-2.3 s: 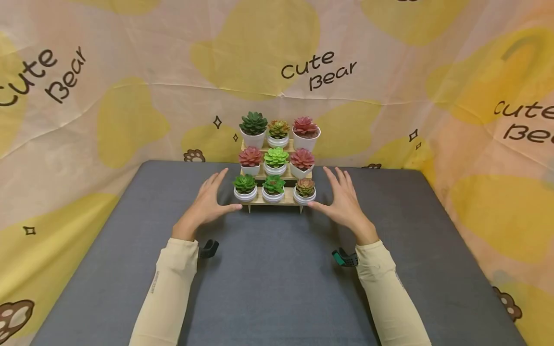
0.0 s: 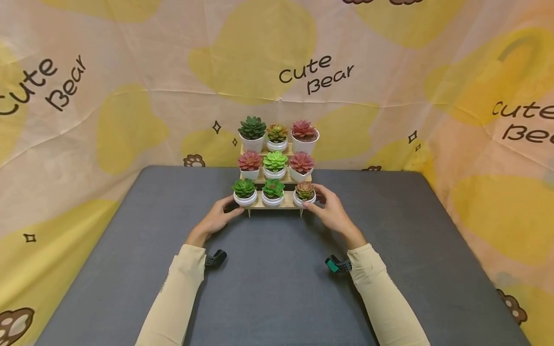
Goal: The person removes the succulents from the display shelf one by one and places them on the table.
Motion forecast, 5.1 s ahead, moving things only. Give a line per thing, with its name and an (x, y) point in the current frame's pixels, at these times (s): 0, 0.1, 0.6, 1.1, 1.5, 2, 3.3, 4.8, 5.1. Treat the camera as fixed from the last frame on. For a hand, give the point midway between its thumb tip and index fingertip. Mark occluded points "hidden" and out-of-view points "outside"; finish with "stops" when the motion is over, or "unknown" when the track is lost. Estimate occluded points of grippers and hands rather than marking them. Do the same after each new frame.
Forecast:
orange-green succulent in round white pot: (305, 195) (306, 195) (315, 189) (332, 185) (334, 188) (336, 192) stops
right hand: (303, 194) (304, 194) (313, 190) (331, 185) (332, 187) (335, 192) (341, 191) (278, 198) (271, 197)

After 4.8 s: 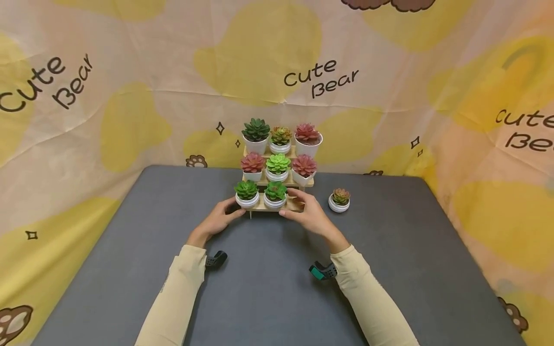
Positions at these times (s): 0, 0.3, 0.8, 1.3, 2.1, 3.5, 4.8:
red-tipped green succulent in round white pot: (275, 195) (275, 195) (275, 194) (275, 195) (287, 199) (323, 188) (359, 183)
right hand: (280, 200) (273, 199) (272, 196) (271, 195) (283, 200) (321, 189) (357, 184)

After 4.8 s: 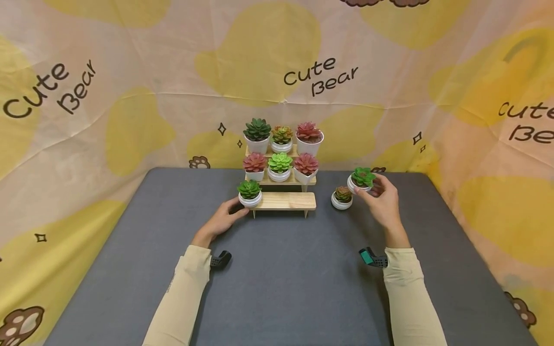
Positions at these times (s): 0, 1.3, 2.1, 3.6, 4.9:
red-tipped green succulent in round white pot: (361, 181) (375, 196) (373, 199) stops
right hand: (359, 181) (374, 197) (372, 196) (341, 185) (271, 198)

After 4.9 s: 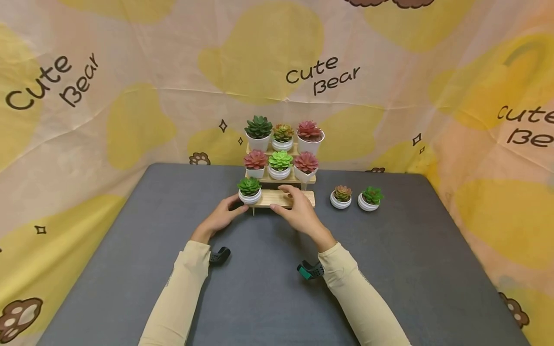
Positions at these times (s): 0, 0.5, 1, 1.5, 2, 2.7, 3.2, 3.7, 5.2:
green succulent in round white pot: (250, 190) (250, 190) (250, 190) (250, 190) (250, 190) (251, 190) (255, 191) (267, 192) (317, 191)
right hand: (271, 196) (255, 192) (250, 190) (249, 191) (248, 190) (247, 191) (251, 191) (263, 193) (317, 194)

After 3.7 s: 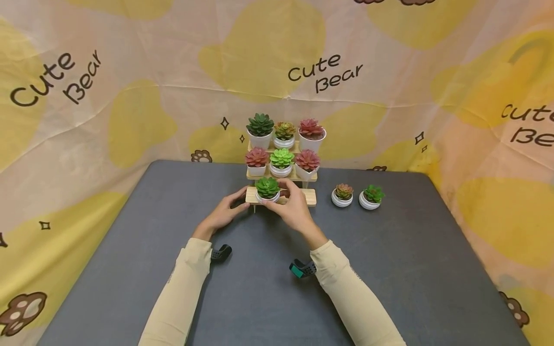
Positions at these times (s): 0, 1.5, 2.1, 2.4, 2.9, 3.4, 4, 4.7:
green succulent in round white pot: (268, 190) (318, 190) (340, 185) (355, 182) (372, 180) (387, 181) (401, 188) (403, 198)
right hand: (265, 191) (318, 192) (341, 187) (355, 182) (371, 181) (385, 182) (399, 188) (403, 198)

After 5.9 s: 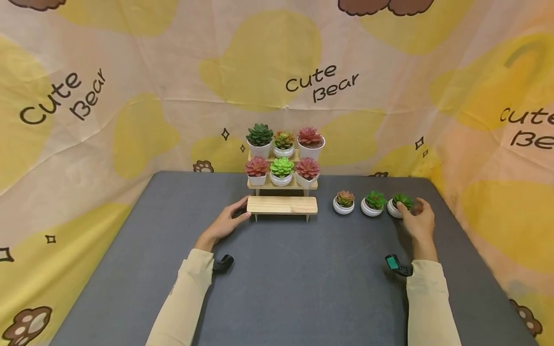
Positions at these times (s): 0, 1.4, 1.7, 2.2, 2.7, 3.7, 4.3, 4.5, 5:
pink succulent in angular white pot: (307, 172) (307, 172) (307, 172) (307, 172) (307, 172) (307, 171) (309, 172) (310, 173) (315, 181)
right hand: (409, 200) (366, 187) (357, 190) (344, 194) (328, 198) (310, 174) (309, 174) (312, 176) (317, 183)

